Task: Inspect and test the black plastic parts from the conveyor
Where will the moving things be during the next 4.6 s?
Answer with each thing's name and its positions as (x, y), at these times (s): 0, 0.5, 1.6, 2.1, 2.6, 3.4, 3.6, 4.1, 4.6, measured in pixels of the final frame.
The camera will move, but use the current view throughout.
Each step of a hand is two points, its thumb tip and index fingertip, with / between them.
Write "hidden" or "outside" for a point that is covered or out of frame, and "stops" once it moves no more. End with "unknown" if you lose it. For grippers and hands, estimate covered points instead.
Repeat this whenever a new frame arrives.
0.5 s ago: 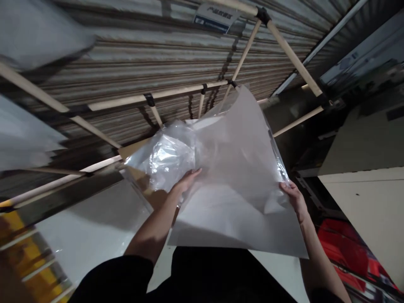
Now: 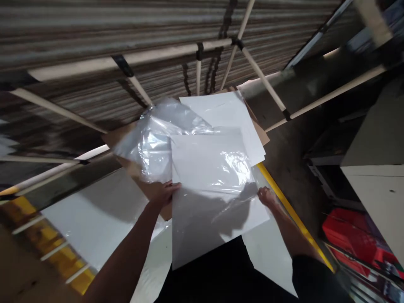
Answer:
white paperboard sheet: (215, 189) (211, 192) outside (22, 252) (102, 230) stops
clear plastic bag: (216, 177) (211, 189) outside (21, 256) (103, 234) stops
clear plastic bag: hidden hidden hidden hidden (161, 154) (170, 158) (168, 165) (192, 167) (168, 175)
left hand: (185, 185)/(181, 185) (189, 221)/(186, 220) unknown
right hand: (260, 191)/(261, 193) (255, 200)/(256, 201) outside (115, 250)/(123, 249) (148, 232)/(146, 230) (158, 161)/(160, 162) (167, 140)/(169, 141) (203, 131)/(200, 136) (175, 186)/(156, 166)

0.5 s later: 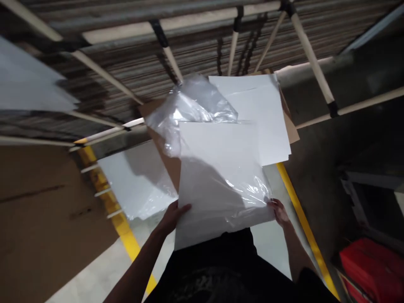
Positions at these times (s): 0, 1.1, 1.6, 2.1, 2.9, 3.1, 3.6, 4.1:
white paperboard sheet: (221, 181) outside (74, 189) (126, 189) stops
clear plastic bag: (222, 178) outside (73, 191) (127, 192) stops
clear plastic bag: hidden hidden hidden (182, 133) (189, 137) (185, 144) (202, 149) (160, 148)
right hand: (268, 203)/(268, 204) outside (133, 208)/(139, 210) (162, 202)/(160, 199) (177, 138)/(179, 139) (185, 116)/(188, 118) (219, 101)/(215, 111) (161, 165)/(140, 131)

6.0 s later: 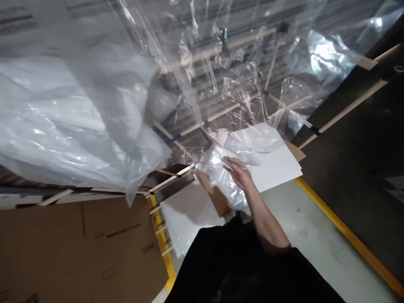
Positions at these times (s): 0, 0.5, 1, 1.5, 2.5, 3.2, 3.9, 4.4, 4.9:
clear plastic bag: hidden (210, 169) (228, 192) (238, 183) (269, 166) (267, 172) (258, 165) (254, 161) (240, 157)
right hand: (230, 169)/(229, 162) (290, 206)/(288, 213) (252, 175)/(254, 175) (243, 165)/(244, 167) (281, 149)/(280, 156) (279, 149)/(276, 153) (270, 149)/(276, 153) (271, 133)/(275, 140) (270, 129)/(273, 122)

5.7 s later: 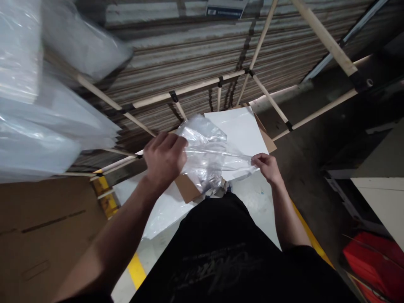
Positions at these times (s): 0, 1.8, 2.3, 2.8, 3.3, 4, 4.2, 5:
clear plastic bag: (215, 164) (168, 196) (185, 170) (195, 153) (202, 163) (209, 172) (203, 175) (203, 168)
white paperboard sheet: (239, 137) (239, 137) (239, 137) (239, 137) (239, 137) (236, 137) (240, 140) (249, 175)
left hand: (184, 150)/(187, 153) (98, 197)/(87, 204) unknown
right hand: (252, 159)/(252, 162) (224, 174)/(226, 174) unknown

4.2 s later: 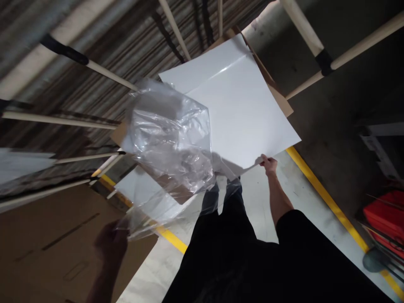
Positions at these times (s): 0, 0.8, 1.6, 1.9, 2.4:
clear plastic bag: (183, 181) (162, 193) (180, 197) (180, 197) hidden
white paperboard sheet: (234, 109) (237, 195) (241, 181) (231, 181) (229, 191)
right hand: (261, 153)/(263, 161) (250, 242)/(256, 238) (261, 227)/(264, 212) (247, 231)/(236, 221) (246, 239)/(238, 227)

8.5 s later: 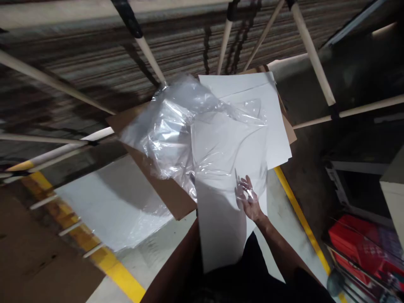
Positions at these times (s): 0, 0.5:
right hand: (237, 195)/(239, 179) (270, 174)/(268, 176)

